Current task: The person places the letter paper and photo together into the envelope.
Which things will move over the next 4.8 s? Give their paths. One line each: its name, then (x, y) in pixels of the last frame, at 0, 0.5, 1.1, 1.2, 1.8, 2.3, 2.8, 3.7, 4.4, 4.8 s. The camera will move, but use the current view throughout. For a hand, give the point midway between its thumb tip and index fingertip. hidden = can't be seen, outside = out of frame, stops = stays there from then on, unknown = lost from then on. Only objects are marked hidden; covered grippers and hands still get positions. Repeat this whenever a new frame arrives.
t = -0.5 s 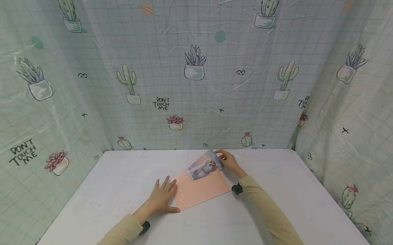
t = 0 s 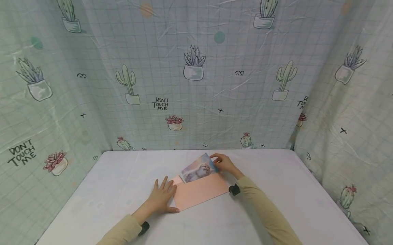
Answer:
cat photo with letter paper: (198, 169) (197, 170) (197, 171) (197, 171) (197, 172) (199, 173) (199, 175) (198, 178) (194, 178) (192, 179)
right hand: (210, 161) (207, 161) (205, 159) (205, 159) (205, 160) (209, 161) (209, 166) (210, 170) (200, 174) (196, 176)

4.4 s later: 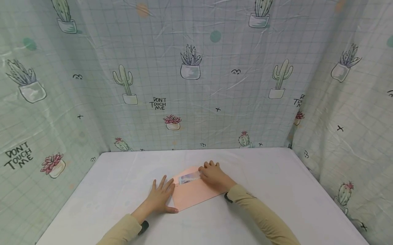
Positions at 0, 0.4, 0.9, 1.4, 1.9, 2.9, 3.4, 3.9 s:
right hand: (198, 174) (194, 175) (191, 177) (191, 178) (191, 180) (191, 183) (193, 183) unknown

